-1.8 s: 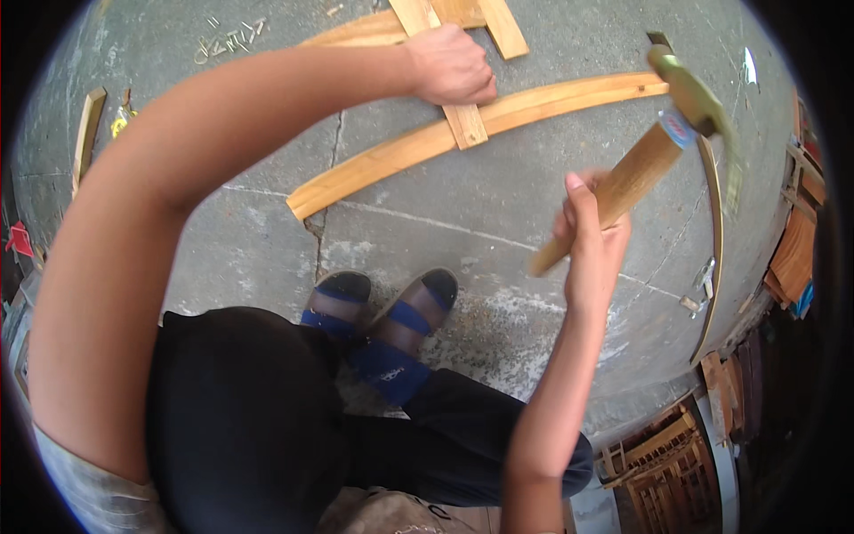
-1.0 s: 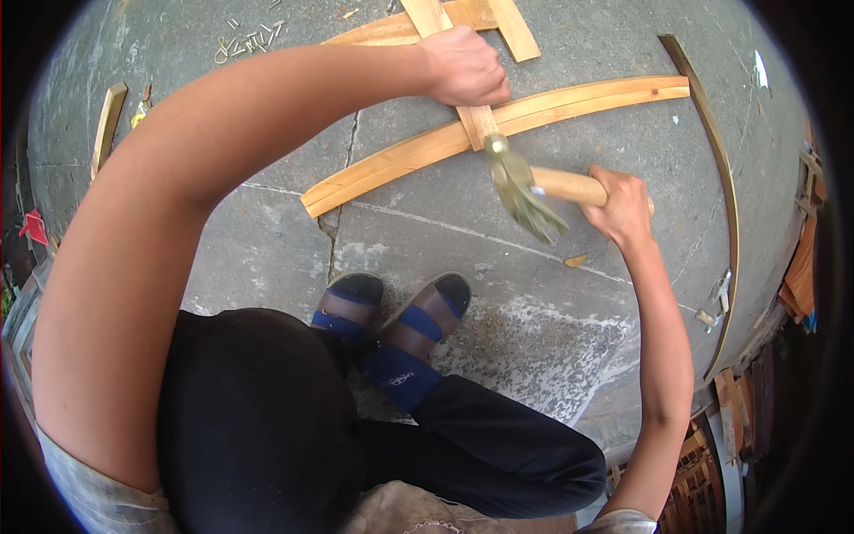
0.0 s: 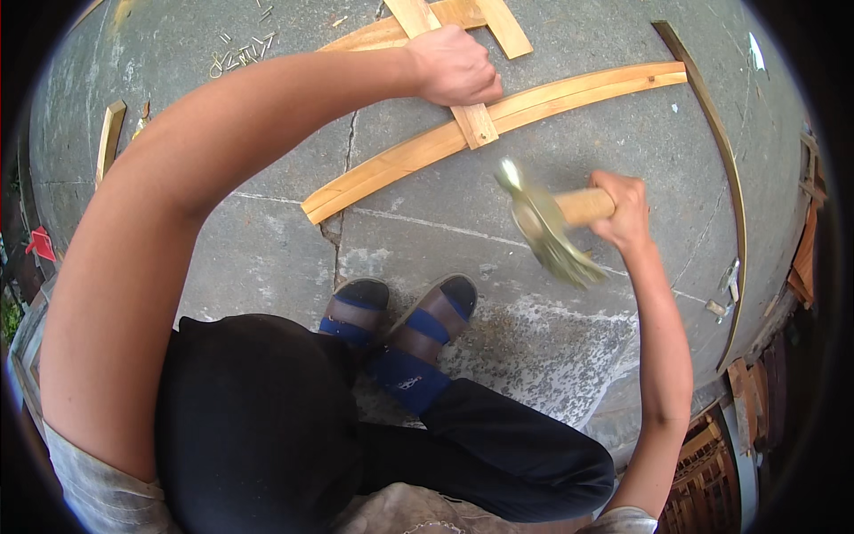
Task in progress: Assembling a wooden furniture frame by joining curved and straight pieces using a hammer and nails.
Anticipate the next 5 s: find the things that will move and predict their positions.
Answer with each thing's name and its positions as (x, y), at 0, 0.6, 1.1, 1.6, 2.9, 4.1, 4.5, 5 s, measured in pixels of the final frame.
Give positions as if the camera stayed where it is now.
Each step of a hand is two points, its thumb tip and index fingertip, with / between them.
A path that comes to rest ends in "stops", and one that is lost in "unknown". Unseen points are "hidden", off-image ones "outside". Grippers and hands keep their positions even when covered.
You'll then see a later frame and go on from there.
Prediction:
claw hammer with wooden handle: (574, 210) (597, 147) (593, 114) (545, 105) (444, 67) (444, 92) (423, 126) (419, 135)
long wooden beam with lengthwise line: (500, 115) (509, 109) (434, 53) (430, 29) (373, 40) (392, 35) stops
thin flat wooden slat: (419, 21) (414, 21) outside outside outside outside stops
left hand: (491, 83)/(460, 80) (417, 168)/(399, 133) (372, 91)/(358, 52) (346, 70)/(331, 35) (302, 101)/(286, 69) outside outside outside
right hand: (586, 197)/(597, 194) (590, 182)/(598, 197) (564, 148)/(567, 172) (518, 132)/(519, 133) (423, 97)/(440, 101) (428, 122)/(437, 147) (395, 154)/(408, 168) (379, 158)/(378, 176)

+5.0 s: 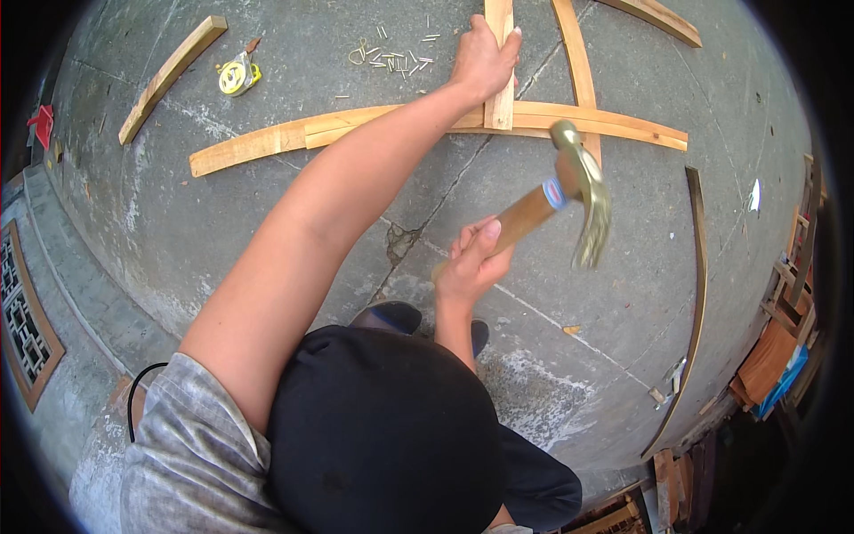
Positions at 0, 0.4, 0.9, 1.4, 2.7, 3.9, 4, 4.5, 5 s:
claw hammer with wooden handle: (527, 214) (524, 212) (503, 197) (488, 184) (500, 176) (513, 195) (518, 196) (539, 188) (537, 217)
thin flat wooden slat: (499, 24) (502, 24) (494, 25) (483, 22) (480, 20) (486, 21) (483, 23) stops
left hand: (525, 34)/(496, 37) (526, 34)/(498, 41) (522, 33)/(494, 40) (512, 30)/(472, 35) (511, 35)/(473, 38) (514, 35)/(475, 40) (513, 33)/(474, 40) stops
right hand: (495, 218)/(478, 228) (486, 213)/(467, 225) (479, 207)/(467, 219) (470, 201)/(463, 208) (482, 193)/(481, 209) (507, 210)/(507, 223) (505, 212)/(507, 225) (517, 210)/(515, 228) (520, 226)/(522, 245)

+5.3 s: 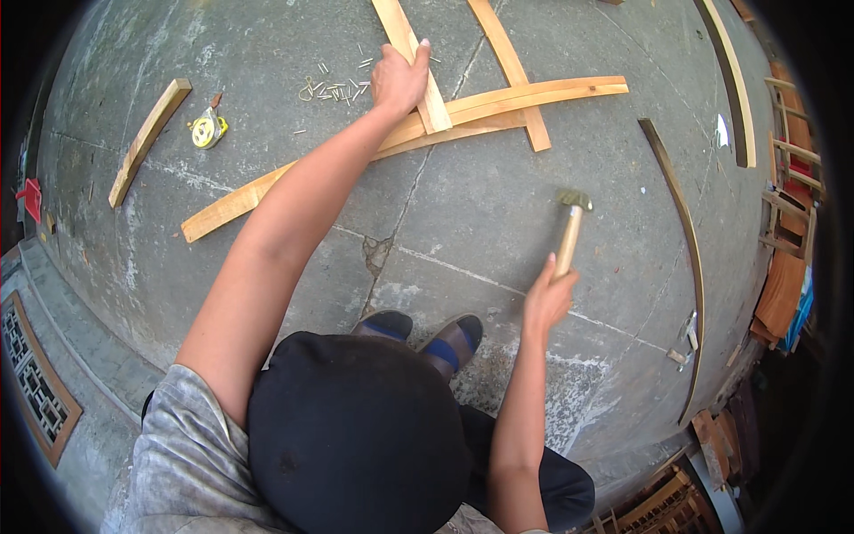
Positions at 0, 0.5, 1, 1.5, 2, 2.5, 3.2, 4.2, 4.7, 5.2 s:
claw hammer with wooden handle: (568, 243) (541, 324) stops
long wooden beam with lengthwise line: (454, 112) (450, 115) (419, 116) (304, 75) (141, 137) (167, 199) (52, 275) (55, 222) (55, 234) (59, 223)
thin flat wooden slat: (399, 33) (398, 55) (396, 35) outside outside (197, 20) hidden (175, 68) (180, 82) (150, 115)
long rough wooden beam: (287, 176) (287, 176) (287, 176) (287, 176) (287, 176) (321, 165) outside outside outside outside
left hand: (432, 44)/(398, 57) (412, 137)/(382, 114) (363, 153)/(354, 120) unknown
right hand: (554, 255)/(562, 269) (523, 181)/(548, 146) (422, 141)/(445, 80) (346, 140)/(357, 60) (176, 183)/(177, 76) (399, 154)/(401, 114) (387, 102)/(424, 59) (387, 68)/(430, 14) (401, 60)/(390, 28) (472, 2)/outside

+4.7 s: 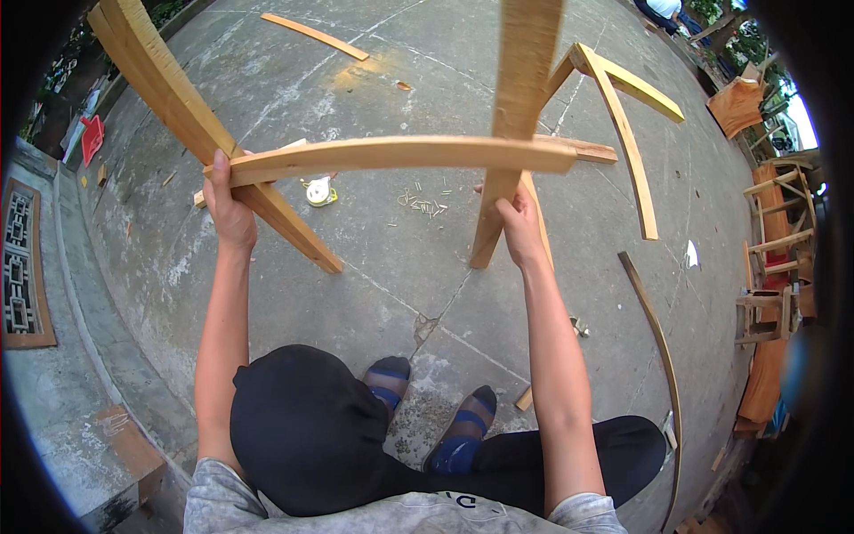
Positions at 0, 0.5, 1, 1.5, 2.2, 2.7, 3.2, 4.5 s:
long wooden beam with lengthwise line: (233, 163) (243, 160) (241, 153) (243, 164) (248, 173) (249, 176) (258, 162) (255, 157)
thin flat wooden slat: (400, 152) (416, 162) (428, 166) (423, 201) (411, 210) (411, 213) (397, 196) (429, 200)
long rough wooden beam: (514, 127) (570, 154) (576, 167) (599, 206) (611, 214) (614, 205) (601, 214) (598, 214)
left hand: (222, 157)/(251, 153) (231, 154)/(252, 146) (236, 153)/(250, 142) (242, 173)/(254, 157) (290, 193)/(264, 165) (284, 202)/(272, 167) (206, 172)/(285, 146) (295, 178)/(275, 152)
right hand: (500, 197)/(496, 177) (552, 184)/(562, 156) (568, 184)/(570, 155) (593, 233)/(579, 201) (589, 249)/(582, 213) (585, 240)/(592, 209) (598, 236)/(600, 205) (595, 247)/(600, 198)

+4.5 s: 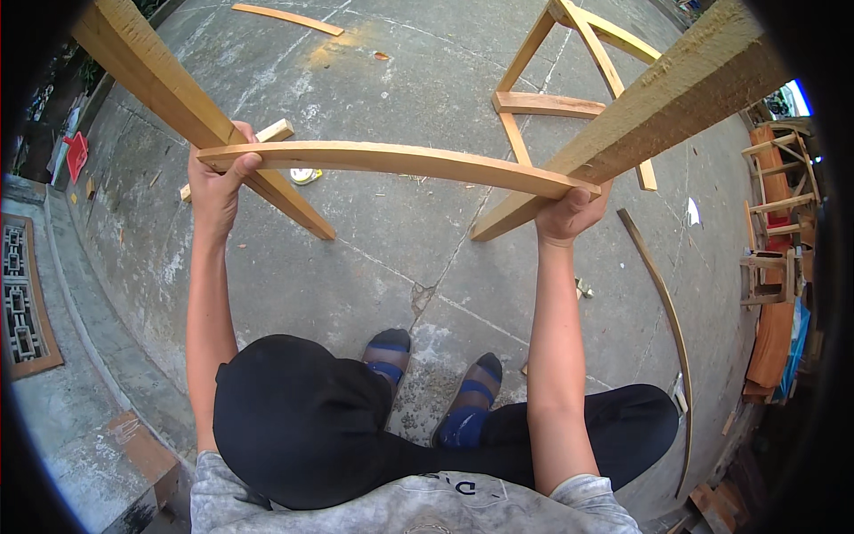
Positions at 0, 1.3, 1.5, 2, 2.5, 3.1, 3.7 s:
long wooden beam with lengthwise line: (220, 140) (225, 134) (224, 136) (258, 163) (316, 215) (339, 220) (347, 225)
thin flat wooden slat: (400, 159) (415, 160) (413, 159) (388, 104) (409, 187) (423, 199) (428, 201)
long rough wooden beam: (587, 160) (583, 168) (582, 165) (530, 151) (498, 209) (498, 230) (500, 228)
left hand: (262, 154)/(242, 133) (261, 151)/(243, 131) (257, 149)/(240, 127) (269, 111)/(267, 122) (344, 170)/(316, 174) (369, 185)/(335, 189) (371, 195)/(334, 190)
right hand: (587, 195)/(589, 146) (592, 196)/(592, 154) (591, 193)/(590, 151) (547, 83)/(539, 99) (504, 175)/(502, 190) (504, 191)/(503, 210) (505, 191)/(506, 210)

